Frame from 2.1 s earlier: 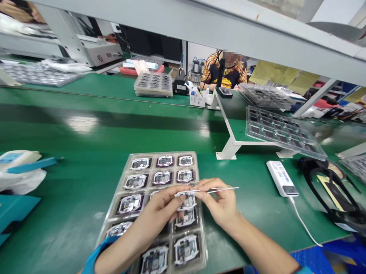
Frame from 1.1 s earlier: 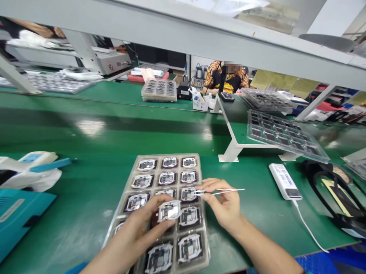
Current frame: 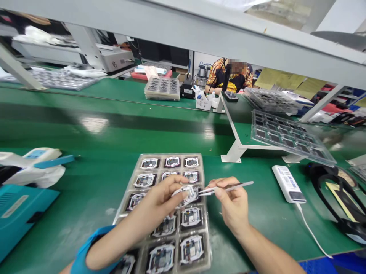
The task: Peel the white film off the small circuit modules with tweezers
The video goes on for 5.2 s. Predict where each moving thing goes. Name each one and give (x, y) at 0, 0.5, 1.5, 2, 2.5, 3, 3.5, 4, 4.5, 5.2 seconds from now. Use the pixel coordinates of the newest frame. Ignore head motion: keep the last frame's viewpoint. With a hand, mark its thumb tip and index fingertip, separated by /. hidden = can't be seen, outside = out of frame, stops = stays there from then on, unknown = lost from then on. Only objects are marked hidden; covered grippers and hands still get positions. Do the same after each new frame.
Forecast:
metal tweezers: (226, 188) (224, 188) (226, 210) (226, 199) (225, 218) (226, 207) (222, 197) (222, 193) (222, 194) (225, 190)
small white-framed circuit module: (185, 195) (197, 199) (190, 206) (192, 202) (189, 204) (190, 204) (192, 204) (193, 202) (197, 198) (163, 198)
left hand: (189, 191)/(190, 187) (203, 199)/(206, 189) (197, 191)/(196, 197) (194, 191)/(198, 193) (196, 189)/(196, 195) (195, 191)/(197, 194) (200, 193)/(197, 198) (200, 192)/(196, 199) (198, 196)/(197, 195) (168, 200)/(167, 187)
right hand: (215, 190)/(218, 188) (208, 189)/(212, 189) (202, 207)/(201, 210) (205, 201)/(207, 203) (202, 212)/(197, 216) (203, 206)/(202, 208) (202, 198)/(204, 198) (204, 195)/(206, 197) (202, 195)/(204, 196) (210, 191)/(213, 189)

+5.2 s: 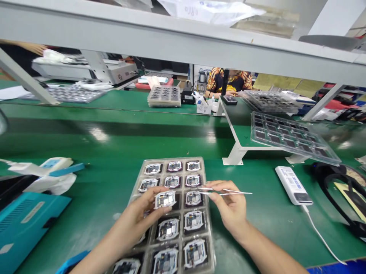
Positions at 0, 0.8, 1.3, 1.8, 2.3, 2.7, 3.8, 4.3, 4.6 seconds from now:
metal tweezers: (225, 192) (225, 192) (228, 189) (224, 189) (226, 213) (225, 193) stops
small white-framed circuit module: (172, 182) (173, 183) (198, 199) (198, 202) (194, 204) stops
left hand: (171, 203)/(170, 190) (171, 181)/(170, 181) (201, 195)/(204, 189) (200, 190)/(206, 189) (199, 191)/(202, 192) (200, 193)/(203, 194) (198, 197)/(203, 191) (199, 194)/(202, 191) (200, 213)/(200, 193)
right hand: (210, 194)/(213, 191) (210, 193)/(214, 191) (212, 190)/(216, 188) (207, 192)/(211, 191) (202, 210)/(201, 209) (206, 197)/(208, 198) stops

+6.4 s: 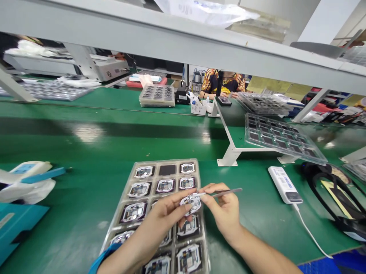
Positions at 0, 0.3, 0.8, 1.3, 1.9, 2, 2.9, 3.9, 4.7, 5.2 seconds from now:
metal tweezers: (220, 193) (217, 191) (219, 201) (219, 194) (219, 209) (219, 208) (218, 203) (215, 198) (215, 200) (215, 203)
small white-framed circuit module: (190, 203) (191, 206) (189, 207) (190, 206) (187, 209) (187, 210) (188, 210) (187, 209) (187, 205) (187, 206)
left hand: (196, 206)/(198, 193) (192, 197)/(198, 192) (192, 195)/(198, 194) (194, 193)/(199, 193) (195, 198)/(197, 198) (194, 198)/(197, 200) (195, 199)/(197, 201) (196, 198)/(196, 205) (194, 200)/(193, 199) (193, 200)/(193, 199)
right hand: (201, 195)/(205, 194) (200, 194)/(203, 194) (200, 201)/(202, 202) (202, 196)/(206, 195) (197, 209)/(197, 212) (197, 208)/(197, 212) (197, 206)/(198, 208) (197, 201)/(197, 203) stops

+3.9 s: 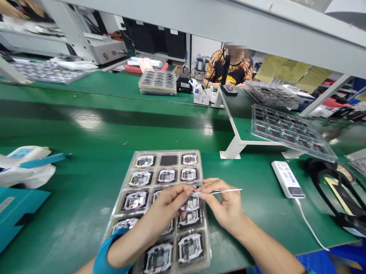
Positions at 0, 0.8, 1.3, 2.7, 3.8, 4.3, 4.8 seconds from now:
metal tweezers: (218, 191) (219, 193) (219, 196) (223, 185) (227, 186) (251, 182) (248, 182)
clear plastic tray of modules: (162, 210) (162, 210) (162, 210) (162, 210) (156, 213) (152, 185) (147, 154)
small white-framed circuit module: (167, 226) (167, 226) (167, 226) (167, 226) (167, 226) (165, 201) (162, 167)
small white-framed circuit module: (158, 195) (158, 195) (158, 195) (158, 195) (158, 195) (157, 171) (156, 145)
small white-framed circuit module: (166, 175) (166, 175) (166, 175) (166, 175) (166, 175) (162, 163) (155, 144)
small white-framed circuit module: (190, 201) (190, 196) (190, 198) (167, 161) (167, 161) (160, 151) (150, 136)
left hand: (199, 190)/(199, 196) (196, 192)/(196, 191) (196, 191)/(195, 191) (141, 157)/(143, 160) (121, 202)/(123, 199) unknown
right hand: (200, 194)/(200, 196) (199, 194)/(201, 196) (200, 194)/(200, 197) (209, 187)/(212, 186) (212, 187)/(214, 186) (239, 179)/(242, 180) (234, 179)/(237, 179)

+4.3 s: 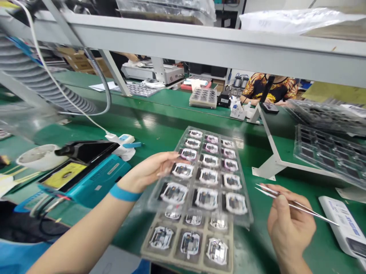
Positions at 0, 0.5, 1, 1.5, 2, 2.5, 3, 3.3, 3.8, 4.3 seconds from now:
metal tweezers: (293, 203) (290, 203) (284, 200) (274, 195) (256, 195) (257, 202) (259, 206) (256, 198) (257, 200) (255, 197)
clear plastic tray of modules: (202, 178) (204, 153) (207, 128) stops
small white-framed circuit module: (201, 195) (208, 165) (216, 129) stops
small white-framed circuit module: (206, 170) (211, 149) (216, 126) stops
small white-framed circuit module: (205, 163) (207, 147) (209, 123) stops
small white-framed circuit module: (205, 154) (203, 141) (201, 122) stops
small white-framed circuit module: hidden (226, 167) (229, 166) (235, 169) (236, 194) (233, 194) (231, 197) stops
right hand: (279, 196)/(283, 198) (272, 195)/(276, 196) (271, 194)/(272, 194) (260, 190)/(262, 189) (239, 191)/(241, 191) (237, 199)/(240, 199) (238, 200)/(240, 201) (237, 195)/(241, 195) (240, 197)/(241, 197) (237, 195)/(239, 196)

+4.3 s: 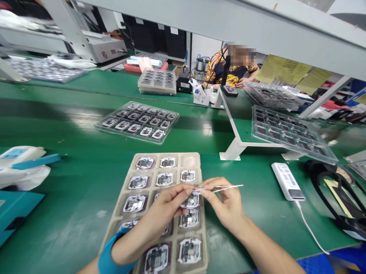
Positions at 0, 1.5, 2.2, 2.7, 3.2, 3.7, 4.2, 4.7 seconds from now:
metal tweezers: (220, 188) (220, 194) (220, 197) (221, 185) (226, 181) (228, 183) (230, 184) (222, 185)
small white-framed circuit module: (190, 199) (192, 198) (192, 197) (194, 195) (189, 160) stops
small white-framed circuit module: (188, 175) (188, 175) (188, 175) (188, 175) (188, 175) (189, 176) (193, 187) (195, 197)
left hand: (199, 191)/(200, 192) (199, 193)/(200, 190) (196, 189)/(197, 188) (195, 201)/(195, 188) (190, 162)/(189, 156) (186, 176)/(188, 177) (196, 184)/(198, 180) (198, 187)/(203, 186)
right hand: (202, 192)/(203, 193) (202, 194)/(203, 196) (200, 196)/(201, 197) (204, 188)/(206, 186) (210, 182)/(212, 180) (212, 182)/(215, 180) (216, 185)/(220, 183) (205, 186)/(209, 186)

